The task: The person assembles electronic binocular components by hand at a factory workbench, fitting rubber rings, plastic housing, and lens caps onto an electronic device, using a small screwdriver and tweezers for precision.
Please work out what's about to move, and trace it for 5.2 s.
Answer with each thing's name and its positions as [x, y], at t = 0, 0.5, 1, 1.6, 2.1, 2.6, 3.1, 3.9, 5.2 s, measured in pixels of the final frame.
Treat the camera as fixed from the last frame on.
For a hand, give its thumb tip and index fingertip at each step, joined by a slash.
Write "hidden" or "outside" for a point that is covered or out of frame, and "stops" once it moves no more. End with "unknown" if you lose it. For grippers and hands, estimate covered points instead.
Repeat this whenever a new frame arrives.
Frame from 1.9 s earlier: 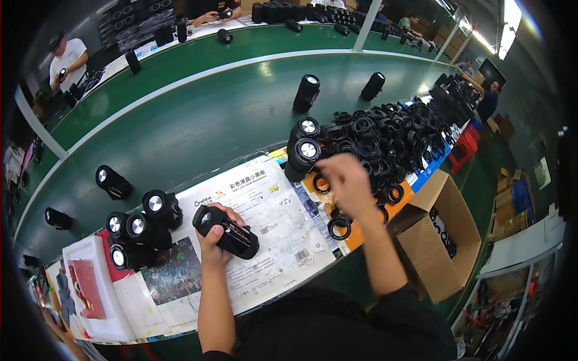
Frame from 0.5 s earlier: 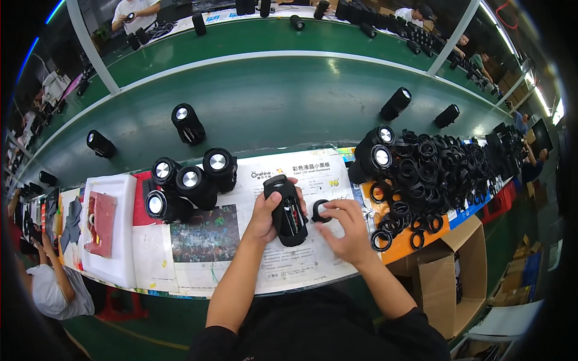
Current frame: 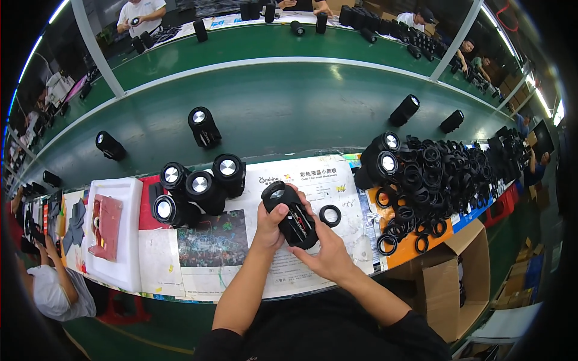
black cylindrical speaker: [290, 215] [293, 215] [302, 225] [303, 228] [304, 228] [302, 241] [302, 233] [361, 150] [360, 150]
black cylindrical speaker: [204, 127] [204, 127] [204, 127] [204, 127] [204, 127] [204, 127] [204, 127] [299, 118] [309, 222]
black rubber ring: [330, 216] [328, 208] [304, 203] [305, 209] [305, 212] [309, 216] [314, 220] hidden hidden
left hand: [285, 205]/[294, 188] [300, 214]/[303, 190] [316, 231]/[317, 200] [320, 232]/[317, 193] [320, 233]/[318, 195] [318, 243]/[319, 223] [315, 245]/[321, 204] [295, 132]/[288, 102] [301, 224]/[305, 196]
right hand: [292, 248]/[311, 210] [334, 219]/[336, 210] [324, 213]/[319, 205] [324, 223]/[297, 213] [324, 223]/[301, 215] [275, 206]/[280, 211] [322, 250]/[304, 206] [366, 146]/[364, 121] [299, 252]/[310, 221]

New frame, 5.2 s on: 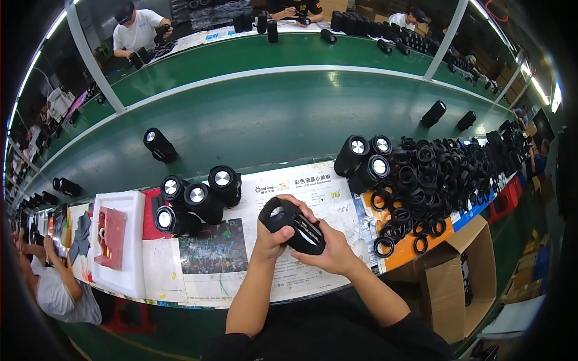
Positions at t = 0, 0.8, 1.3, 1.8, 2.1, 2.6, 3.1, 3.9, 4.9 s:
black cylindrical speaker: [293, 227] [300, 230] [302, 228] [301, 224] [306, 229] [306, 230] [306, 231] [307, 232] [299, 238]
black rubber ring: [384, 246] [384, 246] [378, 242] [334, 216] [319, 197] [309, 213] [310, 217] [305, 221] [301, 218]
left hand: [293, 229]/[297, 203] [291, 236]/[293, 208] [306, 242]/[294, 205] [297, 221]/[309, 197] [308, 229]/[313, 205] [315, 231]/[316, 207] [316, 234]/[315, 206] [320, 236]/[316, 204] [279, 224]/[308, 199]
right hand: [295, 257]/[306, 226] [294, 263]/[302, 227] [380, 239]/[380, 236] [341, 226]/[343, 220] [331, 207]/[330, 200] [326, 225]/[324, 217] [324, 230]/[325, 224] [329, 227]/[300, 222] [308, 244]/[287, 204]

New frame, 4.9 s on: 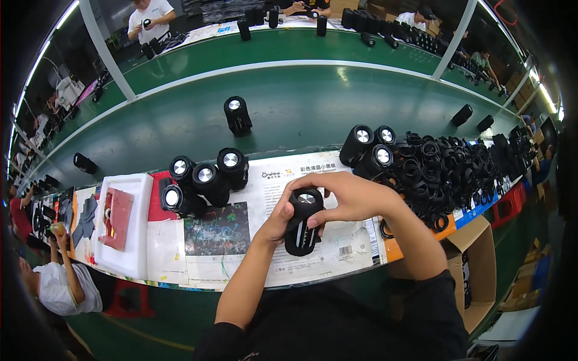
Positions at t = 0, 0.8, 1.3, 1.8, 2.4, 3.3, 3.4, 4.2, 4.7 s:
black cylindrical speaker: [303, 222] [351, 169] [351, 164] stops
black cylindrical speaker: [238, 116] [260, 113] [287, 207] [286, 213] [296, 217] [305, 217] stops
black rubber ring: hidden hidden hidden hidden hidden [405, 216] [406, 209] [308, 201] [309, 204]
left hand: [285, 205]/[314, 185] [245, 122]/[264, 103] [287, 217]/[286, 175] [272, 220]/[290, 182] [284, 217]/[292, 192] [318, 229]/[317, 201] [319, 229]/[319, 202] [320, 229]/[318, 192] [321, 227]/[318, 193]
right hand: [311, 226]/[293, 187] [348, 172]/[345, 146] [295, 248]/[296, 198] [292, 250]/[302, 218] [294, 251]/[300, 218] [401, 213]/[406, 210] [398, 208]/[402, 202] [326, 211]/[319, 204] [328, 212]/[317, 200]

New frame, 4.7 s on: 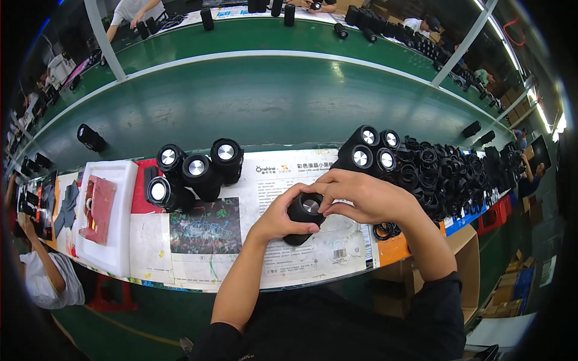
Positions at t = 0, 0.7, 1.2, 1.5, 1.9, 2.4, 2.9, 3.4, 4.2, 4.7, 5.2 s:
black cylindrical speaker: [303, 218] [302, 219] [296, 223] [291, 241] [296, 234] [303, 223] [322, 149] [330, 149] stops
black cylindrical speaker: [228, 161] [228, 161] [228, 161] [228, 161] [228, 161] [228, 161] [228, 161] [254, 166] [273, 207] [282, 209] [275, 209]
black rubber ring: [310, 206] [307, 209] [308, 217] [307, 217] [307, 217] [306, 217] hidden hidden hidden hidden hidden
left hand: [319, 230]/[316, 192] [319, 231]/[317, 197] [309, 235]/[310, 198] [293, 240]/[298, 227] [299, 247]/[305, 228] [319, 240]/[294, 188] [224, 173]/[211, 150] [256, 184]/[247, 141] [269, 211]/[276, 173] [279, 209]/[286, 178] [254, 221]/[277, 173]
right hand: [329, 215]/[318, 201] [327, 225]/[324, 213] [320, 229]/[323, 219] [261, 203]/[277, 208] [269, 206]/[278, 208] [294, 239]/[294, 196] [319, 152]/[317, 129] [277, 203]/[294, 158] [281, 240]/[295, 208] [287, 244]/[299, 220] [283, 243]/[298, 209]

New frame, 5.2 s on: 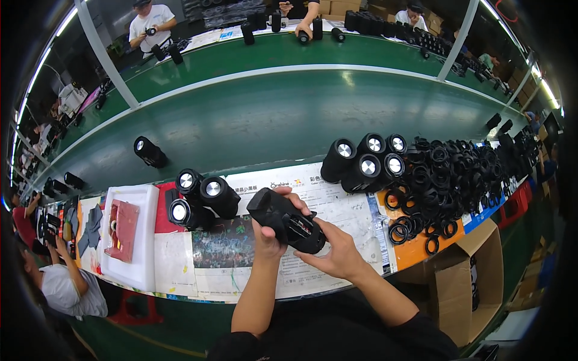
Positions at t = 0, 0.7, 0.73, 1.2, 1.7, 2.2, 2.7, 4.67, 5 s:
black cylindrical speaker: [287, 222] [290, 227] [290, 227] [292, 226] [297, 227] [297, 227] [306, 228] [315, 236] [315, 237]
black rubber ring: hidden hidden hidden hidden [386, 213] [334, 222] [326, 212] [315, 223] [317, 223]
left hand: [266, 234]/[287, 188] [286, 223]/[290, 201] [287, 223]/[291, 201] [292, 223]/[293, 203] [302, 223]/[305, 205] [299, 221]/[306, 204] [311, 229]/[314, 201] [331, 243]/[328, 206] [332, 244]/[328, 210]
right hand: [298, 253]/[311, 221] [299, 255]/[314, 223] [299, 255]/[315, 223] [356, 223]/[360, 210] [393, 197]/[394, 198] [336, 211]/[347, 209] [331, 227]/[328, 217] [334, 231]/[329, 225] [334, 231]/[331, 226]

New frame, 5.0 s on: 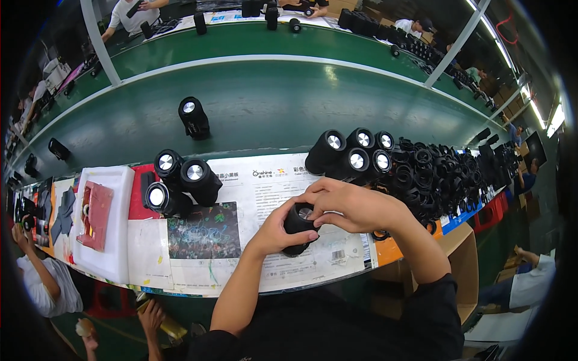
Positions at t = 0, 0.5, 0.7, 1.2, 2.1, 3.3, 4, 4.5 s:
black cylindrical speaker: [298, 228] [298, 228] [299, 230] [302, 229] [288, 231] [291, 231] [344, 92] [327, 107]
black cylindrical speaker: [194, 118] [194, 118] [194, 118] [194, 118] [194, 118] [194, 118] [194, 118] [276, 106]
black rubber ring: [303, 214] [303, 218] [302, 220] [304, 223] [285, 209] [257, 222] hidden hidden
left hand: [316, 237]/[312, 202] [317, 238]/[312, 205] [317, 240]/[313, 206] [318, 241]/[313, 209] [298, 224]/[292, 195] [284, 225]/[274, 203] [264, 150]/[244, 124] [280, 117]/[258, 103]
right hand: [321, 223]/[317, 218] [320, 229]/[318, 222] [320, 232]/[315, 224] [311, 219]/[299, 210] [320, 185]/[309, 184] [322, 219]/[311, 221] [353, 90]/[361, 71] [325, 103]/[322, 82]

